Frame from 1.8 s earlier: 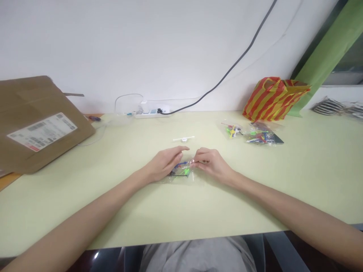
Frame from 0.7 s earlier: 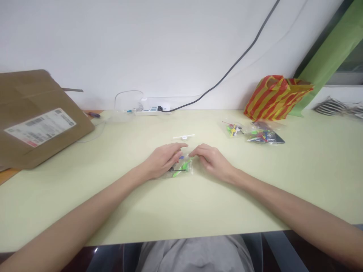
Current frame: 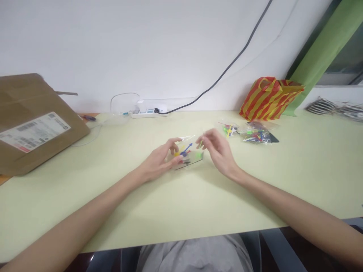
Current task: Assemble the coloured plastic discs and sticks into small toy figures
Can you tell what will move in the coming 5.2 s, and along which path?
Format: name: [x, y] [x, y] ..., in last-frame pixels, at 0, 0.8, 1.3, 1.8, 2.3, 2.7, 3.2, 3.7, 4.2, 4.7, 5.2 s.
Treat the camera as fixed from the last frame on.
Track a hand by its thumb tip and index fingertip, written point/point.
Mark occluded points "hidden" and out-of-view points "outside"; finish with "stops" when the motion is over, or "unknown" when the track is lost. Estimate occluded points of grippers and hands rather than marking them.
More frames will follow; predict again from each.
clear plastic bag: [188, 153] [193, 156] [185, 147] [191, 147] [209, 144] [188, 146] [183, 153] [183, 148] [183, 149] [180, 150] [183, 145]
bunch of coloured plastic discs and sticks: [188, 156] [194, 162] [185, 154] [190, 155] [205, 153] [189, 153] [183, 159] [182, 155] [182, 155] [182, 158] [184, 153]
left hand: [182, 156]/[183, 142] [193, 166]/[196, 163] [190, 167]/[192, 143] [191, 165]/[194, 148] [192, 172]/[194, 147] [194, 170]/[196, 157] [184, 150]/[187, 150] [173, 141]/[186, 145] [172, 141]/[188, 143] [177, 147]/[187, 142] [182, 155]/[189, 147]
right hand: [203, 140]/[202, 143] [212, 152]/[207, 135] [201, 147]/[198, 134] [212, 141]/[214, 144] [220, 131]/[226, 134] [210, 137]/[213, 140] [193, 157]/[196, 159] [195, 157]/[196, 160] [194, 158]/[194, 161] [194, 159]/[195, 163] [197, 151]/[199, 155]

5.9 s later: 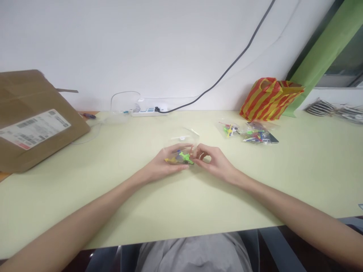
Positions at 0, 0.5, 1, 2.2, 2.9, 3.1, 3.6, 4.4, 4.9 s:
clear plastic bag: [181, 149] [175, 139] [177, 142] [179, 148] [182, 155] [179, 154] [179, 145] [175, 145] [178, 142]
bunch of coloured plastic discs and sticks: [181, 157] [176, 148] [176, 151] [179, 155] [182, 159] [179, 159] [179, 152] [175, 155] [180, 152]
white plastic disc with stick: hidden hidden hidden [182, 138] [182, 155] [181, 154] [181, 146] [174, 150] hidden
left hand: [189, 166]/[193, 149] [186, 155]/[185, 148] [187, 159]/[187, 149] [187, 163]/[188, 152] [188, 164]/[192, 152] [187, 162]/[188, 150] [187, 159]/[179, 129] [176, 142]/[177, 143] [181, 146]/[181, 136]
right hand: [194, 160]/[195, 160] [194, 146]/[187, 133] [194, 135]/[191, 138] [190, 135]/[191, 138] [177, 144]/[185, 146] [169, 142]/[187, 144] [167, 126]/[171, 128] [172, 113]/[177, 120] [179, 118]/[181, 121]

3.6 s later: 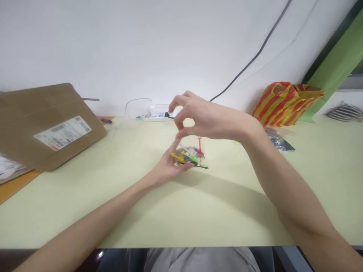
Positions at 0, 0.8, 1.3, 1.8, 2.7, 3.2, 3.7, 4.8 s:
clear plastic bag: [189, 151] [185, 151] [188, 148] [189, 156] [191, 170] [196, 167] [197, 173] [195, 180]
bunch of coloured plastic discs and sticks: [189, 158] [185, 160] [190, 158] [188, 166] [191, 178] [196, 175] [197, 184] [195, 188]
white plastic disc with stick: [191, 152] [184, 156] hidden hidden hidden hidden hidden hidden
left hand: [196, 165]/[189, 134] [186, 147]/[187, 149] [191, 152]/[191, 141] [185, 147]/[188, 139] [188, 148]/[187, 143] [185, 146]/[185, 152] [189, 150]/[185, 153] [194, 158]/[192, 150]
right hand: [178, 133]/[183, 135] [183, 120]/[188, 127] [189, 124]/[191, 127] [190, 130]/[190, 132] [201, 151]/[202, 158] [207, 149]/[209, 154] [205, 151]/[202, 149] [197, 159]/[197, 157]

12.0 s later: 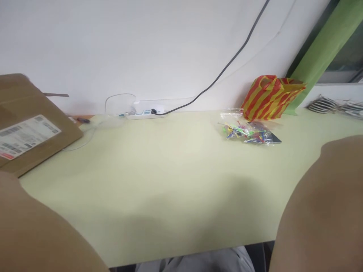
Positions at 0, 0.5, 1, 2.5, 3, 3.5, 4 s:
bunch of coloured plastic discs and sticks: [236, 132] [236, 132] [236, 132] [236, 132] [232, 136] [229, 133] [230, 131]

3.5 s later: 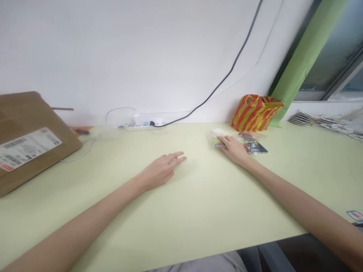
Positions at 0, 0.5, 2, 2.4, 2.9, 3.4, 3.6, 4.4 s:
clear plastic bag: [222, 138] [224, 138] [233, 123] [182, 171] [172, 149] [175, 157] [177, 155] [148, 123]
bunch of coloured plastic discs and sticks: [221, 144] [222, 142] [200, 150] stops
left hand: [169, 168]/[186, 160] [170, 167]/[186, 160] [173, 168]/[184, 162] [176, 160]/[192, 162] [176, 156]/[175, 149] [179, 160]/[182, 152] [181, 161]/[184, 153] [153, 151]/[148, 142]
right hand: [218, 146]/[217, 139] [227, 140]/[224, 137] [244, 133]/[243, 122] [202, 180]/[188, 179] [203, 168]/[188, 160] [186, 169]/[191, 176] [185, 169]/[189, 179] [200, 156]/[197, 154]

